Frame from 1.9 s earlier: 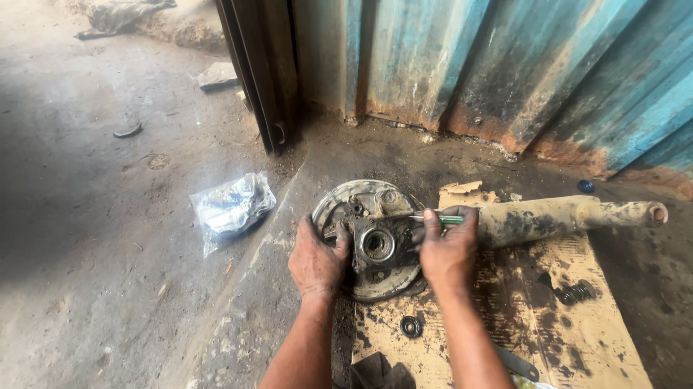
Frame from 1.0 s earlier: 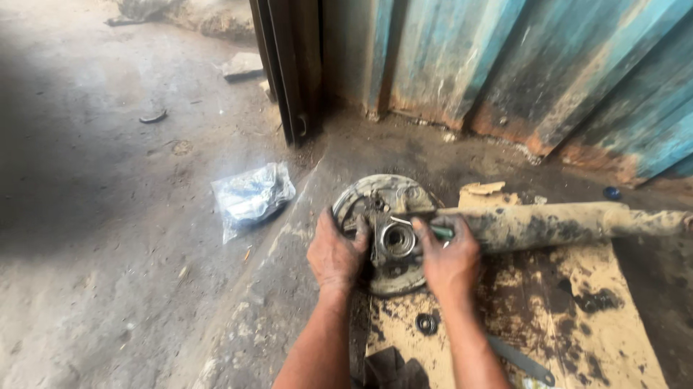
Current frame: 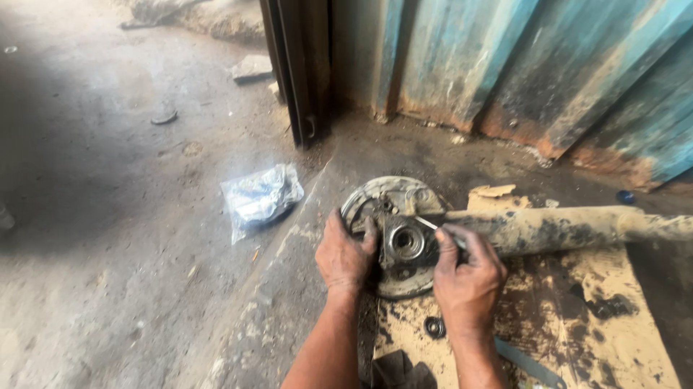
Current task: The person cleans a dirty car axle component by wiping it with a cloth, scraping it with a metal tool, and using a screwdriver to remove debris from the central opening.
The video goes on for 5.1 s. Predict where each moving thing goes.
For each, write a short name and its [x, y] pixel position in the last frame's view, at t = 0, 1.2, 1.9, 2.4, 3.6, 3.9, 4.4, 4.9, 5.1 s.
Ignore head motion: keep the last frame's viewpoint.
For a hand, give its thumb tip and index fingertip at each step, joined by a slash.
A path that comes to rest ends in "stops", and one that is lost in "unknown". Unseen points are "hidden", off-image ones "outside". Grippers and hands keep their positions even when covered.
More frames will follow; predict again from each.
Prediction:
dirty axle arm with round brake plate: [479, 232] [480, 240] [480, 234] [480, 234] [481, 237] [477, 220] [478, 214] stops
green-handled screwdriver: [443, 232] [444, 242] [415, 236] [409, 238] [411, 283] [409, 277] [436, 310] [440, 350] [440, 350]
dark brown rag: [402, 373] [402, 373] [402, 373] [402, 373] [402, 373] [402, 373] [402, 373] [431, 306] [412, 197]
left hand: [367, 219]/[338, 209] [368, 222]/[336, 212] [371, 219]/[340, 211] [369, 219]/[342, 215] [369, 217]/[340, 209] [369, 214]/[339, 213] [370, 216]/[333, 214] [366, 273]/[343, 216] [374, 276]/[346, 217]
right hand: [441, 233]/[445, 230] [390, 230]/[394, 228] [417, 232]/[420, 233] [416, 230]/[420, 233] [423, 276]/[428, 274] [422, 265]/[421, 256] [446, 297]/[444, 278] [436, 294]/[423, 289] [411, 222]/[396, 219]

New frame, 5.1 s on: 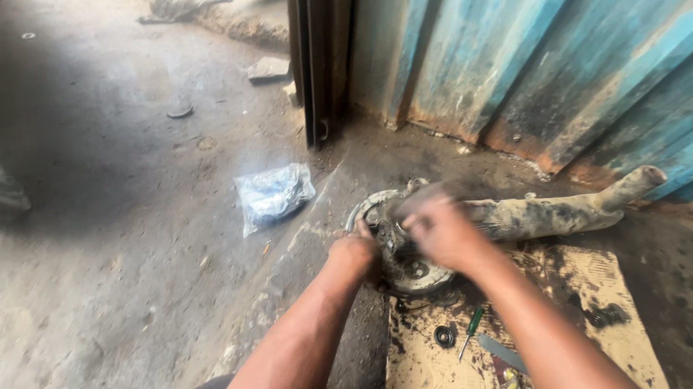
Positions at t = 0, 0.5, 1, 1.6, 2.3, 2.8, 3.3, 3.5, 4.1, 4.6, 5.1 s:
dark brown rag: [422, 203] [415, 198] [401, 221] [399, 264] [410, 206] [517, 222] [514, 215] [426, 208] [401, 310] [401, 304] [396, 357]
flat metal scraper blade: [502, 352] [502, 352] [502, 352] [502, 352] [502, 352] [502, 352] [502, 352] [502, 352] [502, 352] [502, 352] [493, 298]
left hand: [380, 277]/[355, 220] [385, 284]/[355, 219] [376, 291]/[362, 231] [381, 286]/[357, 224] [383, 291]/[356, 222] [384, 289]/[357, 218] [382, 286]/[357, 219] [383, 285]/[359, 219] [381, 280]/[358, 220] [382, 278]/[356, 220] [389, 281]/[359, 215]
right hand: [419, 227]/[405, 223] [425, 216]/[413, 215] [444, 224]/[424, 217] [419, 257]/[418, 254] [411, 215]/[409, 214] [476, 225]/[480, 220] [503, 228]/[494, 208] [440, 226]/[437, 216] [416, 286]/[413, 290] [410, 326]/[415, 324] [506, 360]/[517, 343]

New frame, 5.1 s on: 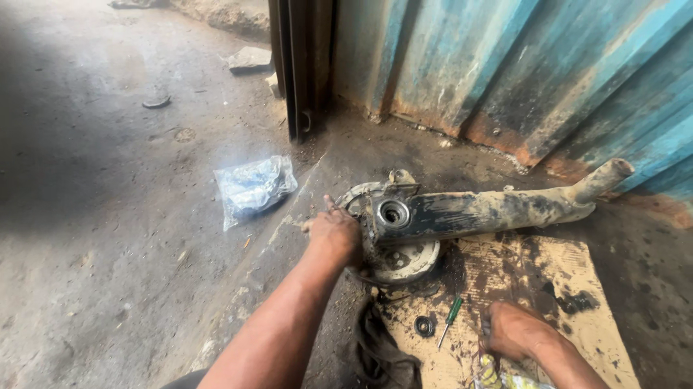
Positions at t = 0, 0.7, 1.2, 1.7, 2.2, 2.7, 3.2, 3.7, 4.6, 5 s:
green-handled screwdriver: [449, 320] [449, 320] [449, 320] [449, 320] [449, 320] [449, 320] [449, 320] [449, 320] [436, 189] [445, 189]
flat metal scraper blade: [460, 278] [463, 235] [471, 233] [460, 245] [447, 254] [429, 259] [427, 242] [452, 268] hidden hidden
left hand: [372, 271]/[343, 205] [401, 254]/[368, 192] [396, 253]/[366, 190] [398, 255]/[367, 191] [401, 252]/[369, 188] [395, 256]/[368, 185] [396, 256]/[360, 185] [395, 258]/[359, 185] [398, 249]/[360, 183] [395, 252]/[360, 184]
right hand: [484, 345]/[496, 329] [460, 212]/[470, 197] [464, 213]/[472, 204] [448, 212]/[461, 203] [434, 229]/[452, 217] [417, 237]/[425, 218] [414, 217]/[420, 205] [431, 245]/[429, 224] [438, 186]/[448, 182] [438, 185]/[448, 182]

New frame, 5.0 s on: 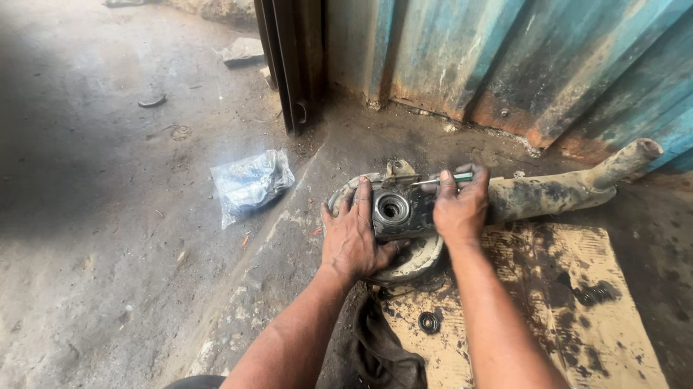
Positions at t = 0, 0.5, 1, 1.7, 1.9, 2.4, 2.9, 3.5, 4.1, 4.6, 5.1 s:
dirty axle arm with round brake plate: [462, 203] [462, 203] [463, 205] [462, 201] [463, 201] [463, 202] [463, 203] [463, 204] [464, 198] [452, 195] [476, 199]
green-handled screwdriver: [444, 179] [442, 177] [452, 179] [432, 176] [428, 171] [428, 172] [429, 174] [411, 180] [414, 178] [428, 179] [457, 194]
left hand: [398, 247]/[357, 177] [401, 247]/[358, 178] [400, 246]/[359, 177] [399, 246]/[358, 177] [400, 247]/[360, 179] [399, 249]/[358, 179] [400, 247]/[358, 179] [395, 250]/[358, 180] [399, 246]/[360, 175] [380, 239]/[344, 170] [406, 244]/[366, 179]
right hand: [441, 173]/[452, 170] [441, 173]/[456, 168] [456, 165]/[467, 167] [437, 164]/[449, 167] [435, 157]/[448, 162] [432, 165]/[460, 165] [437, 158]/[452, 157] [421, 162]/[438, 166] [407, 177]/[422, 174] [409, 169]/[429, 166] [437, 186]/[456, 183]

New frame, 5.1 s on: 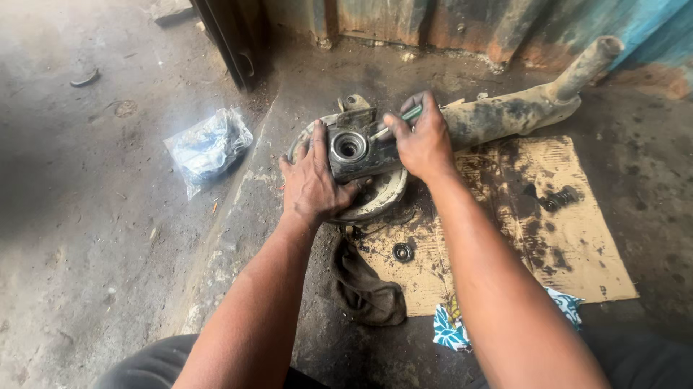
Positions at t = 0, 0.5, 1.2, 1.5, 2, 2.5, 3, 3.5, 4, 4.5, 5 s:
green-handled screwdriver: [396, 123] [364, 163] [368, 163] [419, 289] [403, 307] stops
flat metal scraper blade: [426, 216] [426, 216] [426, 216] [426, 216] [436, 174] [339, 172] [338, 179] [332, 181] [328, 181] [330, 182] [335, 178]
left hand: [363, 187]/[313, 126] [362, 190]/[311, 124] [359, 190]/[316, 126] [367, 194]/[316, 133] [361, 188]/[307, 129] [358, 190]/[314, 130] [356, 191]/[314, 136] [349, 191]/[313, 135] [356, 193]/[316, 133] [357, 195]/[317, 136] [362, 197]/[315, 133]
right hand: [387, 123]/[406, 117] [361, 161]/[376, 157] [359, 162]/[372, 157] [427, 232]/[436, 228] [443, 194]/[449, 170] [368, 184]/[365, 177] [368, 189]/[366, 183] [356, 191]/[355, 182] [358, 194]/[362, 181] [360, 191]/[362, 181] [374, 175]/[364, 163]

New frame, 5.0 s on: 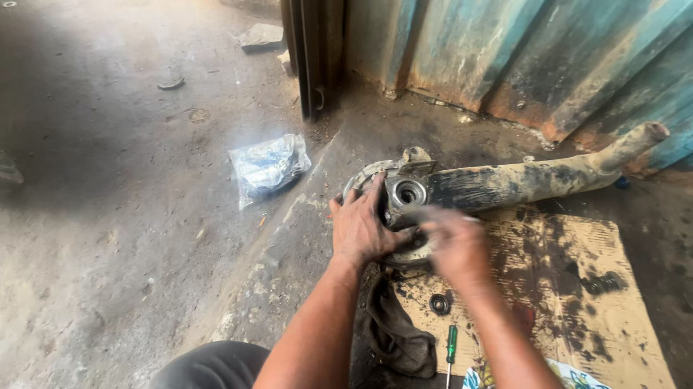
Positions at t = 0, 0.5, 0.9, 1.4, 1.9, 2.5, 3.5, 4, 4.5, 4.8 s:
flat metal scraper blade: [417, 216] [456, 206] [448, 208] [453, 210] [440, 201] [444, 193] [426, 162] [454, 167] [494, 187] [462, 168]
right hand: [430, 217]/[421, 204] [447, 214]/[443, 199] [447, 222]/[447, 204] [448, 219]/[454, 200] [439, 212]/[435, 202] [440, 198]/[444, 171] [415, 180]/[403, 177] [432, 181]/[434, 181] [502, 184]/[502, 155] [454, 175]/[447, 177]

